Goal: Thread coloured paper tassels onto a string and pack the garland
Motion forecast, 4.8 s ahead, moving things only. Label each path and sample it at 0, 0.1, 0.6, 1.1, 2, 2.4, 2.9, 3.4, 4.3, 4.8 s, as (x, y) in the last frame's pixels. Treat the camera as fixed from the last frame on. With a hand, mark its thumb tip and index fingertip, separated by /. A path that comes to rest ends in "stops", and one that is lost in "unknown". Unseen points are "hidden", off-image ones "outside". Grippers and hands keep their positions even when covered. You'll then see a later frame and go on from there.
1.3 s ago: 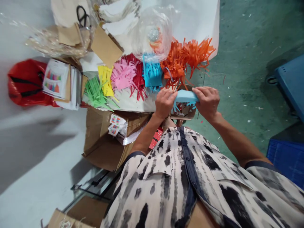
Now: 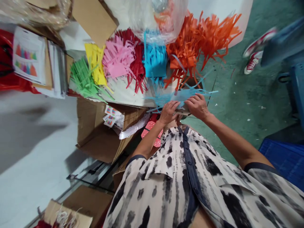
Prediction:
left hand: (178, 111)/(179, 102) (174, 108)/(179, 102) (170, 102)/(170, 102) (169, 96)/(167, 98) (175, 102)/(178, 95) (179, 106)/(181, 97) (178, 106)/(182, 98) (175, 107)/(179, 99) (176, 100)/(179, 98) (171, 93)/(169, 95)
right hand: (187, 104)/(183, 104) (183, 106)/(181, 101) (186, 99)/(184, 98) (183, 94)/(185, 95) (182, 91)/(185, 94) (193, 85)/(192, 85) (195, 98)/(190, 96) (184, 106)/(180, 100) (183, 99)/(182, 98) (185, 94)/(187, 95)

